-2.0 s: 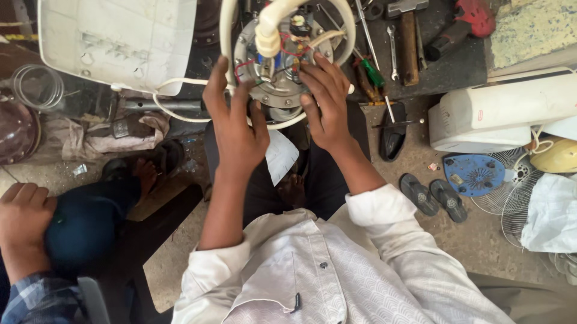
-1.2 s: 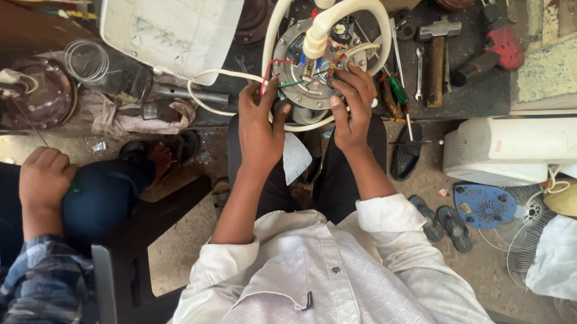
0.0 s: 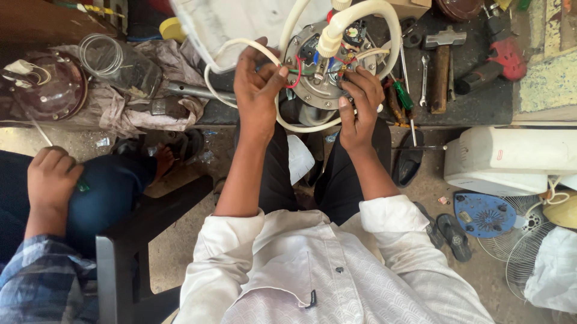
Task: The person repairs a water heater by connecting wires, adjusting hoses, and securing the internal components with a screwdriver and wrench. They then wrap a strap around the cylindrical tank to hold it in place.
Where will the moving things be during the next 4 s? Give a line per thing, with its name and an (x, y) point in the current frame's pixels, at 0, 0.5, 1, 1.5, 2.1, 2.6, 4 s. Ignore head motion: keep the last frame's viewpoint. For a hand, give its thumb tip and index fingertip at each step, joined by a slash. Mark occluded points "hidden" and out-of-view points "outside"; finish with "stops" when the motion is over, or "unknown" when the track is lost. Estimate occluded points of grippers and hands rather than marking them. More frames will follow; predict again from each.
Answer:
water heater tank with hoses: (325, 67) (329, 59) (322, 66) (334, 62) (352, 57) (363, 56) (389, 39)
white plastic heater cover: (233, 27) (272, 28) stops
white power cord with coloured wire ends: (252, 43) (259, 35) (243, 63) (253, 60) (276, 54) (276, 53) (311, 32)
left hand: (284, 69)/(264, 43) (281, 74)/(270, 49) (282, 102)/(269, 87) (307, 86)/(318, 82) (333, 88)/(353, 79) (336, 67)/(341, 62) (367, 56)/(367, 59)
right hand: (341, 98)/(341, 86) (347, 89)/(346, 77) (338, 93)/(339, 82) (349, 90)/(349, 78) (369, 85)/(367, 73) (379, 84)/(374, 72) (407, 66)/(402, 54)

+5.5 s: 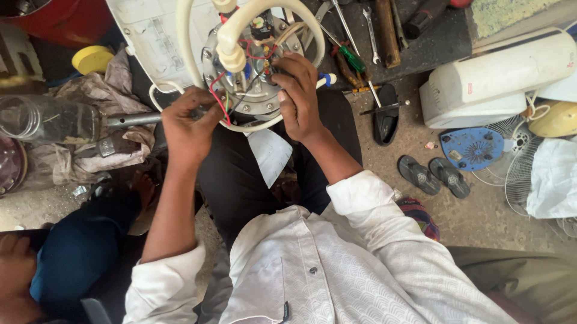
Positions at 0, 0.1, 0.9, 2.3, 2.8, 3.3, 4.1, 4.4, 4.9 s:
water heater tank with hoses: (248, 70) (244, 70) (229, 66) (233, 49) stops
white power cord with coloured wire ends: (173, 86) (169, 83) (139, 77) (128, 42) (130, 35) (123, 50) (88, 100) (78, 104) (74, 103)
left hand: (221, 108)/(222, 102) (219, 107)/(217, 100) (190, 96)/(187, 90) (202, 85)/(188, 72) (204, 78)/(193, 65) (198, 86)/(189, 75) (170, 114)/(161, 108) (165, 119)/(157, 112) (158, 123)/(153, 116)
right hand: (281, 91)/(273, 79) (279, 89)/(270, 78) (252, 83)/(240, 56) unknown

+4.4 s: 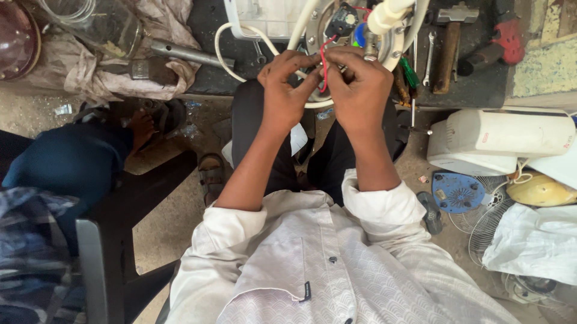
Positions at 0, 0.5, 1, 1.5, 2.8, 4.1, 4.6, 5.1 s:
white power cord with coloured wire ends: (255, 31) (248, 29) (248, 30) (250, 31) (258, 32) (277, 34) (289, 31) (287, 33)
left hand: (322, 73)/(317, 64) (312, 74)/(309, 66) (311, 73)/(310, 58) (311, 73)/(309, 59) (315, 74)/(313, 60) (326, 68)/(330, 54) (329, 61)/(336, 52) (326, 62)/(335, 51)
right hand: (332, 63)/(328, 54) (322, 63)/(316, 54) (321, 64)/(312, 53) (312, 62)/(318, 56) (322, 64)/(324, 56) (339, 81)/(342, 58) (345, 78)/(349, 55) (349, 79)/(356, 52)

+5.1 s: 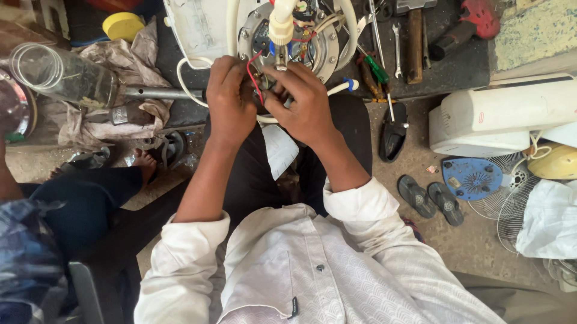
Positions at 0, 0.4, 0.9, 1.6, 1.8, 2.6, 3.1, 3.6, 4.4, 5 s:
white power cord with coloured wire ends: (204, 60) (200, 61) (203, 60) (205, 52) (204, 45) (209, 42) stops
left hand: (246, 82)/(248, 70) (246, 86)/(243, 77) (242, 80)/(248, 70) (255, 87)/(244, 65) (254, 83)/(240, 62) (253, 111)/(224, 87) (256, 116)/(222, 87) (238, 218)/(234, 220) (246, 110)/(200, 94) (253, 99)/(221, 80)
right hand: (270, 95)/(264, 68) (265, 97)/(259, 68) (258, 98)/(261, 73) (330, 90)/(333, 88) (342, 102)/(353, 92) (319, 103)/(341, 70) (318, 101)/(338, 74) (319, 98)/(337, 74) (321, 93)/(337, 75) (325, 85)/(348, 62)

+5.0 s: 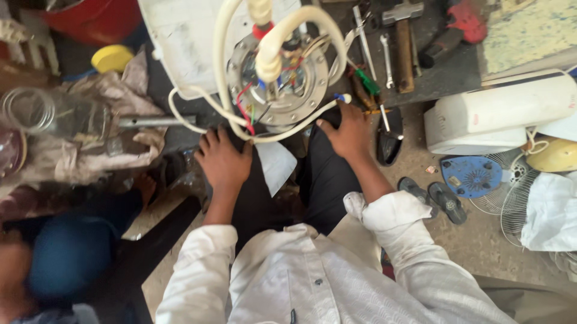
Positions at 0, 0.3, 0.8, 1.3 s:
green-handled screwdriver: (365, 79) (365, 79) (370, 79) (378, 121)
right hand: (319, 122)/(339, 99) (326, 111)/(351, 86) (353, 94)/(392, 77) (388, 103)/(374, 110)

